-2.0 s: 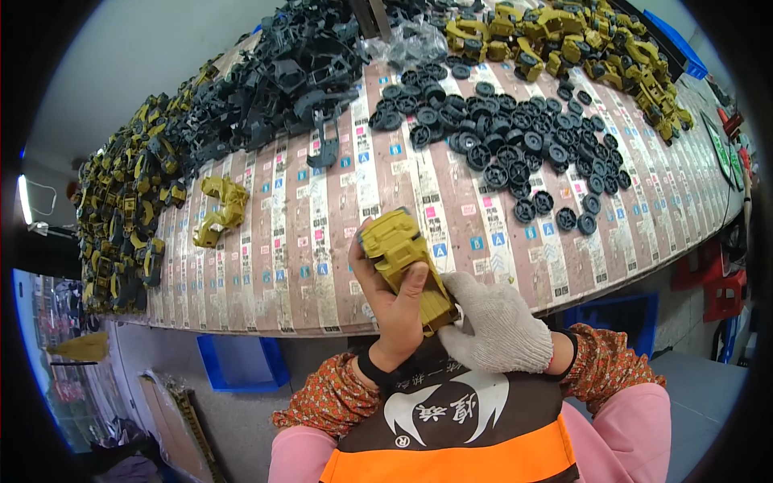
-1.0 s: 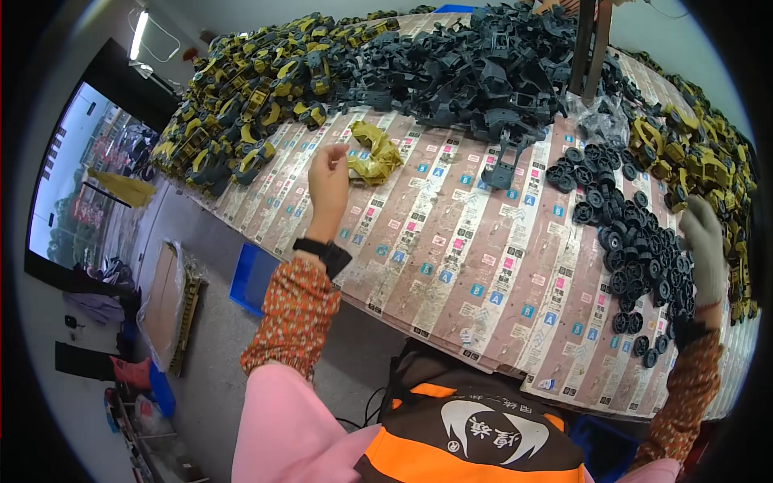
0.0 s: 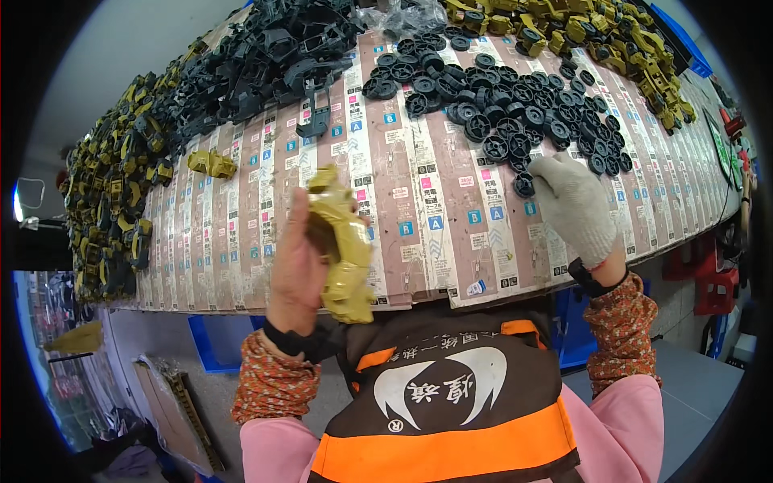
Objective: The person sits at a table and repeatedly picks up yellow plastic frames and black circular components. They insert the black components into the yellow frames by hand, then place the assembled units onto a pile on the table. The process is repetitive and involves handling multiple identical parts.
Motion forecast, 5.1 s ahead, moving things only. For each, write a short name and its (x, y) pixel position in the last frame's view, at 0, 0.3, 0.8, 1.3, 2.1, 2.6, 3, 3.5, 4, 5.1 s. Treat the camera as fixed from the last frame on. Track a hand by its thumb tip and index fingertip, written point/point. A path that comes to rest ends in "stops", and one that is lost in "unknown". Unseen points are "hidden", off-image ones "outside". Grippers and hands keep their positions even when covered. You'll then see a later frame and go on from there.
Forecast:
yellow toy car frame: (341, 245) (406, 262) (439, 275) (441, 269) (423, 261) (409, 261) (405, 254) (396, 248) (427, 259) (431, 257)
black plastic wheel: (524, 185) (520, 188) (460, 222) (461, 237) (434, 217) (418, 214) (406, 202) (394, 196) hidden hidden
black plastic wheel: hidden hidden (536, 154) (536, 154) (538, 139) (504, 213) (461, 252) (448, 274) (461, 296) hidden
left hand: (288, 191)/(334, 179) (369, 207)/(400, 200) (421, 235)/(413, 206) (455, 260)/(416, 205) (407, 211)/(404, 186) (379, 210)/(399, 198) (375, 209)/(391, 193) (381, 222)/(344, 183) (452, 269)/(378, 190) (408, 208)/(420, 198)
right hand: (538, 180)/(540, 171) (526, 189)/(536, 182) (465, 234)/(466, 212) (473, 255)/(468, 227) (545, 142)/(542, 129) (517, 223)/(504, 196) (473, 267)/(457, 232) (458, 289)/(448, 260) (467, 306)/(444, 272) (551, 175)/(560, 166)

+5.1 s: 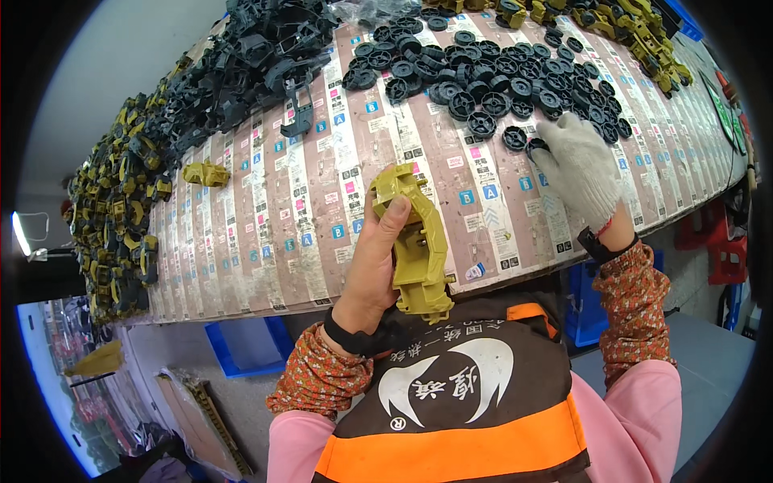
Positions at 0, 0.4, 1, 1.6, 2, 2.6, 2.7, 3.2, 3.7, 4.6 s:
yellow toy car frame: (414, 244) (419, 253) (441, 250) (449, 251) (414, 245) (390, 231) (387, 232) (388, 232) (385, 213) outside
black plastic wheel: hidden hidden hidden (429, 221) (372, 198) (335, 200) (333, 203) (337, 207) hidden hidden
black plastic wheel: (537, 149) (501, 177) (466, 200) (479, 219) (418, 186) (376, 173) (372, 174) (374, 176) hidden hidden
black plastic wheel: (515, 138) (515, 138) (515, 138) (515, 138) (516, 141) (442, 245) (441, 248) (439, 249) (441, 239) hidden
left hand: (394, 196)/(409, 184) (390, 200)/(409, 181) (457, 237)/(418, 182) (472, 250)/(443, 190) (406, 202)/(385, 170) (377, 198)/(343, 169) (376, 198)/(339, 169) (388, 204)/(333, 172) (384, 190)/(312, 171) (204, 201)/(195, 207)
right hand: (547, 148)/(554, 137) (505, 187)/(509, 172) (475, 216)/(468, 184) (484, 234)/(476, 208) (520, 138)/(528, 128) (451, 256)/(445, 228) (451, 260)/(443, 230) (455, 264)/(439, 234) (438, 278)/(434, 224) outside

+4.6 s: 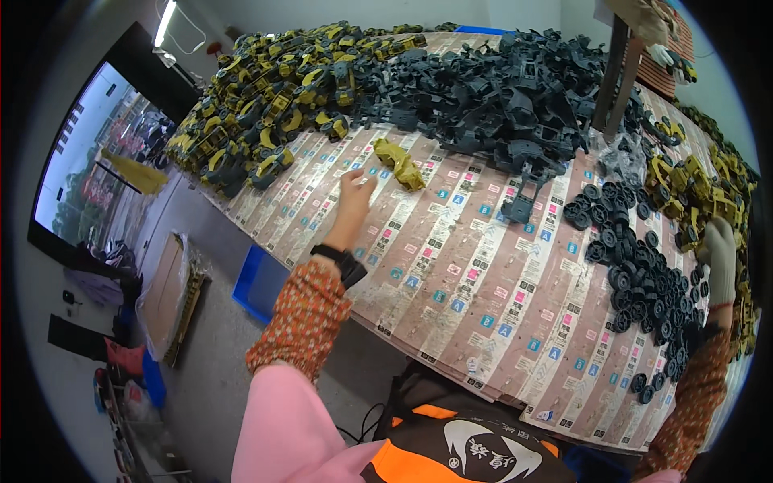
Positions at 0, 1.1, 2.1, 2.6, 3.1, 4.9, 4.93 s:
yellow toy car frame: (399, 164) (439, 236) (525, 381) (535, 385) (543, 394) (536, 358) (536, 358)
black plastic wheel: (658, 382) hidden (640, 364) (600, 379) (580, 371) (562, 315) (562, 315)
black plastic wheel: (638, 383) (638, 383) (638, 383) (638, 383) (638, 383) (568, 396) (568, 396)
left hand: (378, 179)/(361, 173) (436, 232)/(450, 220) (541, 363)/(548, 337) (550, 352)/(555, 337) (559, 377)/(560, 346) (553, 336)/(546, 311) (553, 338)/(545, 310)
right hand: (710, 225)/(710, 217) (648, 373)/(653, 352) (640, 369)/(646, 356) (598, 391)/(604, 361) (582, 382)/(586, 355) (548, 398)/(559, 375) (548, 399)/(558, 376)

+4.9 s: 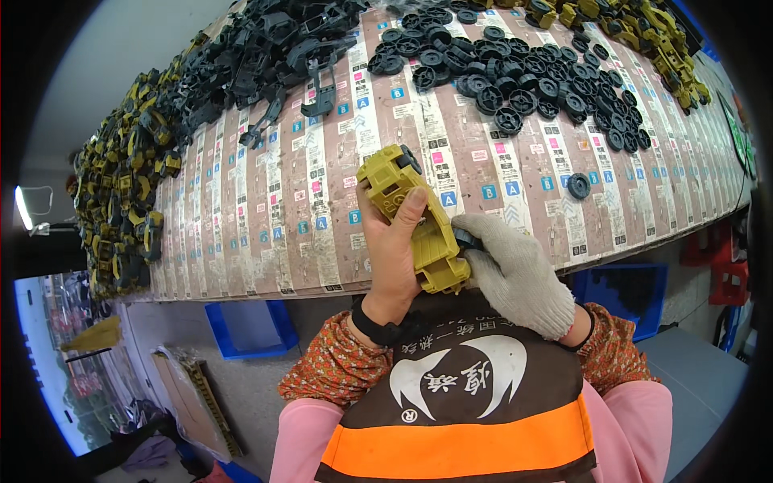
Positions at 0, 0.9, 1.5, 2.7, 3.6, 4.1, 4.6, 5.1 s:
yellow toy car frame: (417, 220) (461, 253) (444, 208) (467, 252) (467, 257) (411, 232) (400, 227) (398, 224)
black plastic wheel: (465, 238) hidden hidden (448, 217) (444, 230) (374, 198) (349, 197) (348, 200)
black plastic wheel: (579, 185) (579, 185) (579, 185) (500, 214) (497, 223) (414, 186) (393, 177) (390, 173)
black plastic wheel: (507, 122) (507, 122) (507, 122) (507, 122) (507, 122) (510, 121) (483, 204) (457, 247)
left hand: (417, 188)/(396, 168) (479, 259)/(464, 181) (402, 177)/(433, 152) (485, 252)/(455, 185) (488, 257)/(457, 195) (417, 212)/(388, 175) (396, 199)/(378, 178) (398, 199)/(360, 172)
right hand: (475, 252)/(465, 222) (507, 231)/(495, 177) (534, 232)/(536, 205) (505, 235)/(501, 192) (500, 230)/(495, 214) (511, 119)/(516, 108) (481, 207)/(481, 191) (466, 262)/(457, 239)

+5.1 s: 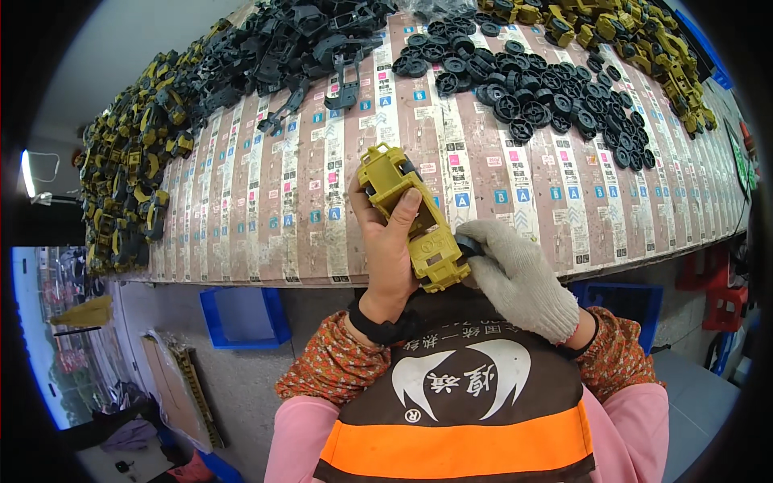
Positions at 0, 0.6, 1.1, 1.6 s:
yellow toy car frame: (413, 219) (414, 211) (566, 1) hidden
left hand: (416, 194)/(380, 166) (434, 201)/(348, 172) (348, 233)/(346, 221) (363, 220)/(358, 213)
right hand: (475, 260)/(468, 238) (454, 283)/(462, 232) (559, 13)/(562, 25) outside

